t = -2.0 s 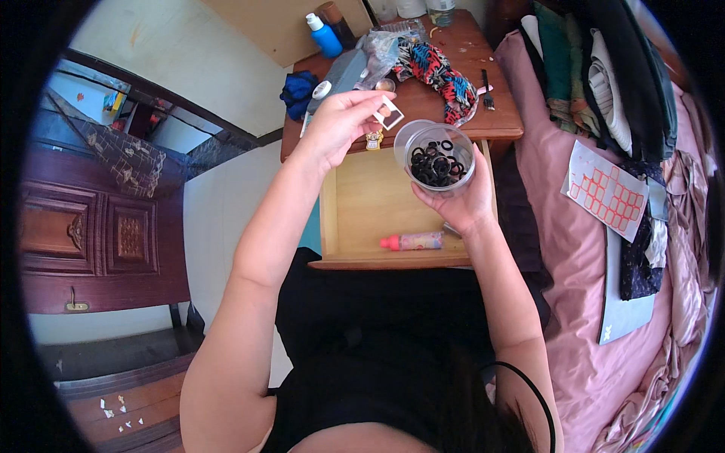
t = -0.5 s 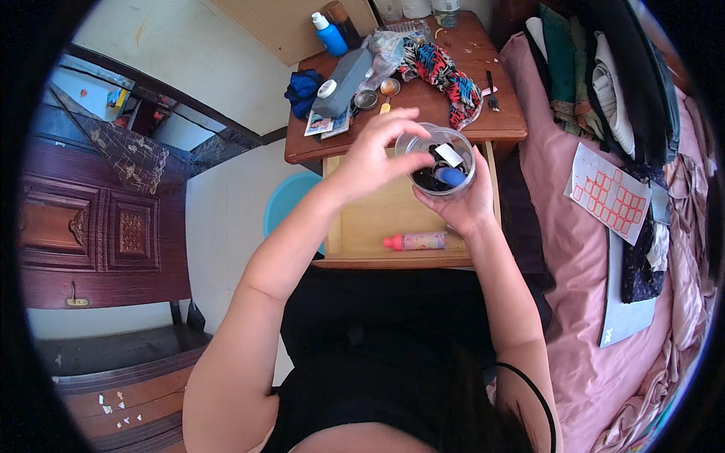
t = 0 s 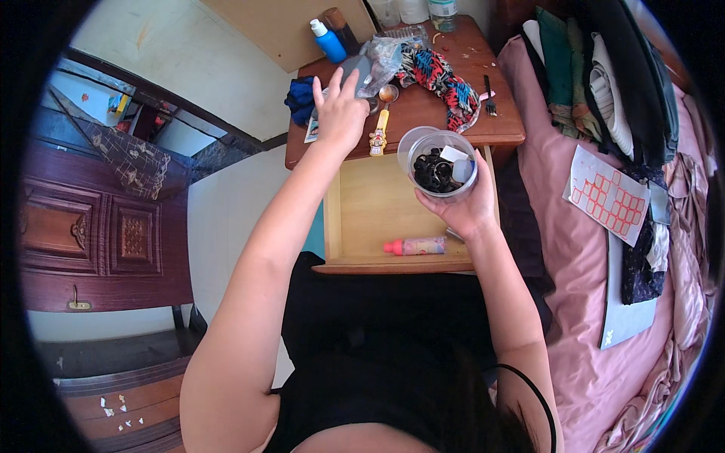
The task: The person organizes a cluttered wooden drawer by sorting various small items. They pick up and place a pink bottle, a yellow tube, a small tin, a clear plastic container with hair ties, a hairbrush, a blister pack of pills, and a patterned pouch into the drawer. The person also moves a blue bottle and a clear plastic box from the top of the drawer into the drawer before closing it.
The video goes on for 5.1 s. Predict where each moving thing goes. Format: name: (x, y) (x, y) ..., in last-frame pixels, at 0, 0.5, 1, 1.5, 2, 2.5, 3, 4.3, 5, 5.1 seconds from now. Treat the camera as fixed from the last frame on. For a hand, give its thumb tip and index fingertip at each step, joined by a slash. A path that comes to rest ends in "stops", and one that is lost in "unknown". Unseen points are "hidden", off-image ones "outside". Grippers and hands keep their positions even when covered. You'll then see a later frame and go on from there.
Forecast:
clear plastic container of hair ties: (443, 164) (441, 165) (445, 165) (444, 165) (395, 197) (391, 191) (391, 200) (397, 188) (396, 184) (398, 182)
small white square piece: (454, 155) (452, 156) (456, 155) (451, 156) (394, 181) (388, 178) (385, 186) (401, 169) stops
small jar with blue cap: (462, 170) (461, 172) (466, 172) (463, 171) (412, 195) (405, 190) (402, 198) (416, 187) stops
round perforated metal lid: (372, 104) (404, 127) (368, 139) (311, 149) (310, 212) (267, 227) hidden hidden hidden hidden
small round white tin: (327, 96) (327, 96) (327, 96) (327, 96) (327, 96) (327, 96) (327, 96) (343, 101) (303, 110) (303, 111)
left hand: (364, 113)/(363, 109) (393, 143)/(393, 137) (347, 141)/(356, 139) (327, 161)/(320, 161) (312, 213)/(312, 212) (263, 223)/(267, 221) (271, 266)/(282, 269) (352, 106)/(348, 100) (275, 108)/(324, 99) (272, 111)/(325, 99)
right hand: (477, 152)/(442, 149) (476, 154)/(441, 149) (478, 152)/(443, 149) (474, 152)/(440, 148) (413, 168)/(380, 182) (406, 166)/(374, 179) (401, 175)/(373, 190) (423, 157)/(386, 164) stops

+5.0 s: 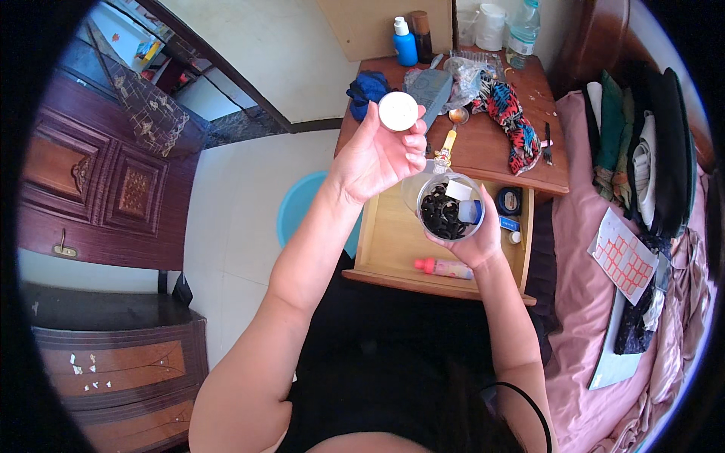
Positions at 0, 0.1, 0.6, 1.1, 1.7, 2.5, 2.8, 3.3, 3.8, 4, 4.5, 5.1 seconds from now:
clear plastic container of hair ties: (450, 206) (451, 206) (457, 206) (491, 198) (495, 202) (455, 211) (463, 212) (480, 212) (499, 220) (507, 225) (532, 254) (542, 232)
small white square piece: (458, 190) (458, 191) (462, 190) (492, 182) (485, 183) (464, 194) hidden hidden hidden hidden hidden hidden
small jar with blue cap: (469, 212) (471, 211) (473, 210) (501, 205) (496, 208) (468, 216) hidden hidden hidden hidden hidden hidden
small round white tin: (398, 111) (400, 113) (406, 103) (404, 125) (410, 112) stops
left hand: (364, 99)/(420, 107) (364, 101)/(423, 108) (399, 114)/(405, 88) (407, 137)/(399, 111) (425, 146)/(416, 124) (458, 222)/(440, 155) (468, 233)/(462, 177) (466, 217)/(457, 168) (484, 233)/(472, 185) (486, 237)/(477, 185) (509, 272)/(514, 221) (484, 227)/(474, 192)
right hand: (483, 185)/(445, 179) (483, 185)/(446, 179) (486, 185)/(449, 178) (515, 184)/(479, 171) (510, 183)/(472, 171) (486, 190)/(449, 186) (481, 190)/(444, 185) (479, 194)/(457, 176) (491, 200)/(469, 176) (500, 202)/(476, 183) (565, 195)/(550, 190) (530, 207)/(531, 199)

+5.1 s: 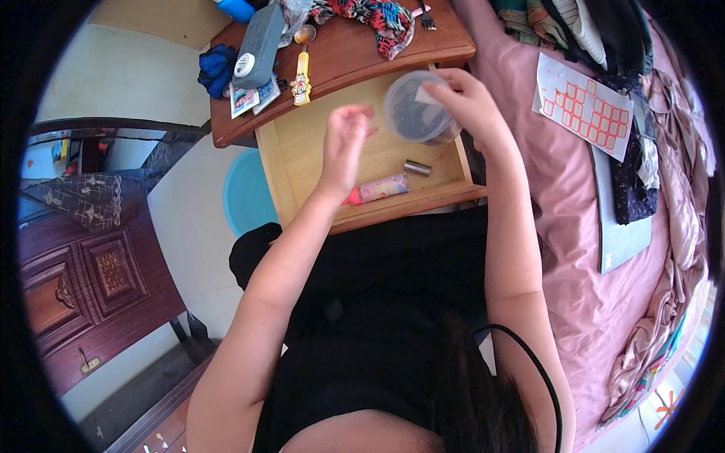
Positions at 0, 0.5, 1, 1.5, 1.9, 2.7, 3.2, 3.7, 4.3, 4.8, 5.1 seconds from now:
clear plastic container of hair ties: (420, 108) (408, 118) (411, 159) (422, 161) stops
small round white tin: (244, 65) (244, 65) (244, 65) (244, 65) (244, 65) (298, 137) (277, 129) (335, 165) (329, 177) (329, 176) (379, 182)
gray rectangular case: (259, 45) (259, 45) (259, 45) (259, 45) (259, 43) (336, 106) (360, 93) (412, 52) (399, 59) (397, 59) (388, 64)
small silver tube: (417, 168) (402, 175) (378, 185) (378, 185) (378, 185) (378, 185) (378, 185) (378, 185) (398, 185) stops
left hand: (382, 133)/(361, 101) (399, 185)/(404, 174) (396, 154)/(396, 146) (402, 160)/(401, 153) (281, 65)/(230, 57) (319, 166)/(300, 114) (278, 137)/(279, 125) (335, 175)/(335, 157) (391, 193)/(383, 186) (330, 177)/(330, 168) (374, 182)/(376, 176)
right hand: (425, 86)/(429, 78) (412, 96)/(412, 88) (408, 141)/(407, 129) (407, 103)/(405, 95) (392, 95)/(390, 92) (355, 124)/(340, 107) (374, 115)/(361, 89) (432, 60)/(414, 43) (418, 66)/(398, 46) (416, 66)/(399, 47) (408, 67)/(393, 53)

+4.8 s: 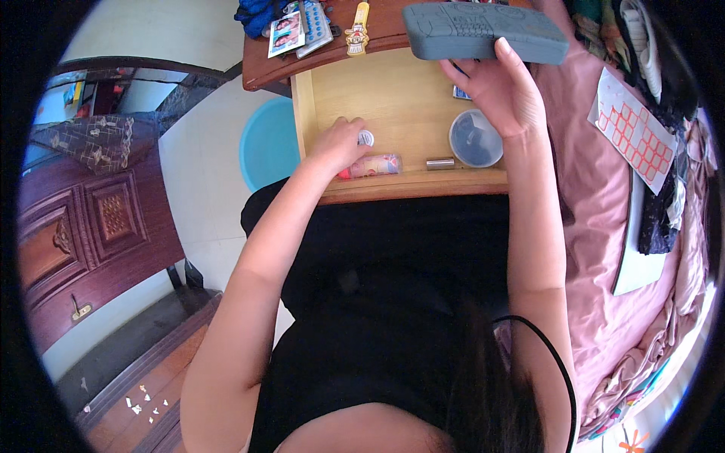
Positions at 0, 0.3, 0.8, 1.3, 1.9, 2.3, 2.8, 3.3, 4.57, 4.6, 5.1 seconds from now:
small round white tin: (365, 138) (418, 154) (416, 162) stops
gray rectangular case: (485, 32) (476, 35) (464, 43) (392, 103) (405, 65) (412, 64) stops
photo cards: (287, 33) (287, 33) (287, 33) (287, 33) (287, 33) (287, 33) (285, 35) (347, 66) (381, 95) stops
blister pack of blue pills: (316, 25) (316, 25) (316, 25) (316, 25) (316, 25) (316, 25) (316, 25) (316, 25) (316, 25) (316, 25) (293, 35)
left hand: (365, 140)/(365, 130) (410, 153)/(414, 147) (380, 118)/(383, 110) (374, 145)/(358, 107) (388, 85)/(371, 63) (402, 77)/(375, 63) (289, 48)/(271, 50) (326, 86)/(326, 76) (315, 75)/(311, 53) (312, 69)/(305, 47) (284, 49)/(281, 39)
right hand: (499, 44)/(480, 21) (489, 43)/(471, 24) (478, 55)/(456, 34) (434, 86)/(463, 66) (479, 51)/(475, 47) (467, 53)/(462, 49) (447, 58)/(442, 55) (415, 62)/(404, 63) (405, 73)/(393, 72) (406, 73)/(394, 72) (412, 71)/(397, 72)

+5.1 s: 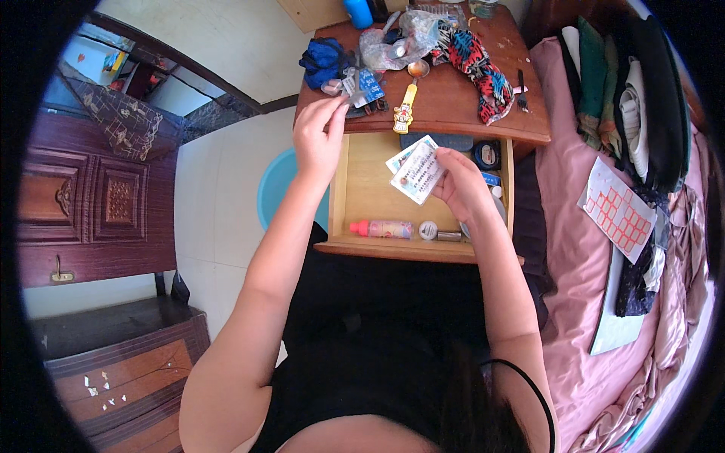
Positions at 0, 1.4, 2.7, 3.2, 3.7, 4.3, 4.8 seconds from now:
photo cards: (417, 170) (424, 146) hidden hidden hidden hidden hidden
blister pack of blue pills: (355, 99) (418, 165) (407, 182) (403, 192) (389, 166) (370, 146) (361, 141)
blue and white packet: (369, 86) (369, 86) (398, 164) (395, 184) (385, 154) hidden hidden
left hand: (344, 108)/(343, 99) (401, 200)/(407, 168) (398, 182)/(395, 173) (392, 191)/(393, 183) (375, 173)/(378, 168) (365, 154)/(367, 139) (375, 157)/(379, 146)
right hand: (441, 152)/(428, 150) (438, 153)/(428, 147) (419, 175)/(417, 159) (415, 200)/(414, 189) (418, 186)/(420, 164) (411, 202)/(412, 183) (412, 202)/(412, 184)

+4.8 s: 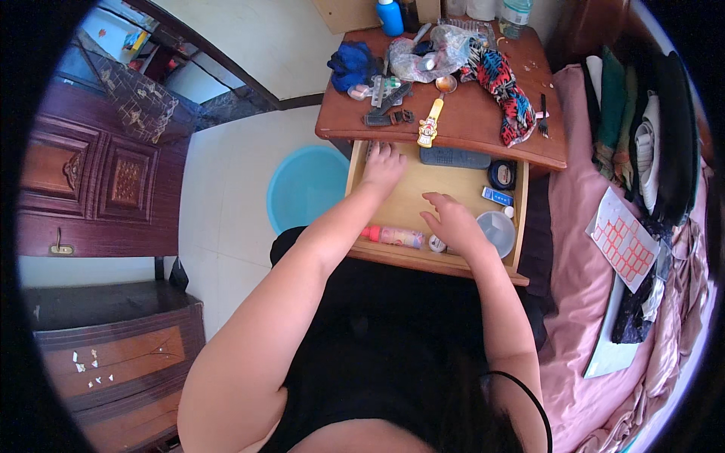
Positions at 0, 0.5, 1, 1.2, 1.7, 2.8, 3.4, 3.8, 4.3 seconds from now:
dark strap with buckle: (389, 118) (391, 118) (381, 116) (412, 189) (402, 156) stops
blister pack of green capsules: (385, 89) (385, 89) (385, 89) (385, 89) (385, 89) (384, 109) (377, 148) (382, 152) (382, 152)
left hand: (391, 165)/(396, 155) (381, 119)/(361, 111) (372, 135)/(360, 134) (394, 201)/(392, 197) (402, 155)/(398, 162) (370, 123)/(366, 120) (379, 167)/(377, 165) (365, 113)/(357, 109) (361, 104)/(347, 100)
right hand: (425, 215)/(427, 196) (425, 212)/(428, 196) (420, 205)/(424, 193) (417, 194)/(418, 190) (421, 196)/(424, 187) (423, 192)/(423, 187) stops

